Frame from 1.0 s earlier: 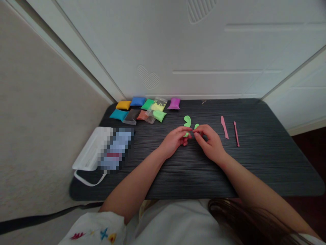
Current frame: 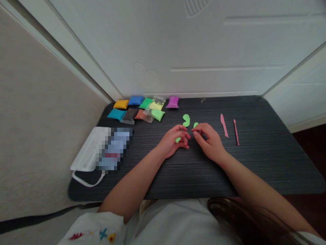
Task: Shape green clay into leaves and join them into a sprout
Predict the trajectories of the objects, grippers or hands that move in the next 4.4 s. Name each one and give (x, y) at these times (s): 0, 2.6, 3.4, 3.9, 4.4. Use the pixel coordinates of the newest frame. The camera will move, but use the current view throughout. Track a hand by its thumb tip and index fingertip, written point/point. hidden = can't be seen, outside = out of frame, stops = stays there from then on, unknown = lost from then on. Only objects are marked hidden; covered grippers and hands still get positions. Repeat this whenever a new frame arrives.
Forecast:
small light green clay piece: (178, 140) hidden hidden (189, 116) (198, 109)
right hand: (196, 134)/(192, 132) (164, 103)/(169, 72) (171, 114)/(179, 80) (191, 120)/(194, 63) (221, 108)/(223, 50)

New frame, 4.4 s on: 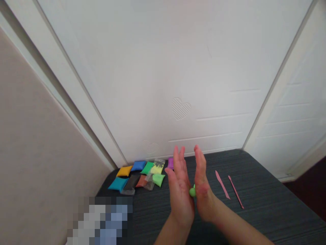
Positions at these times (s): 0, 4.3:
small light green clay piece: (193, 192) (205, 204)
left hand: (166, 167)/(176, 149) (187, 184)/(194, 155)
right hand: (204, 193)/(198, 154) (246, 230)/(239, 158)

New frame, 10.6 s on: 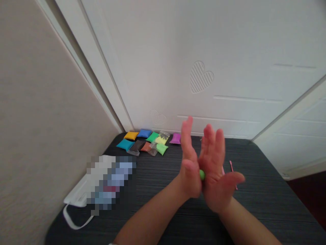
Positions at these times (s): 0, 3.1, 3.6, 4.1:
small light green clay piece: (202, 175) (201, 176) (194, 171) (192, 163)
left hand: (172, 151)/(179, 121) (187, 135)/(206, 128) (179, 132)/(196, 123) (187, 146)/(197, 151)

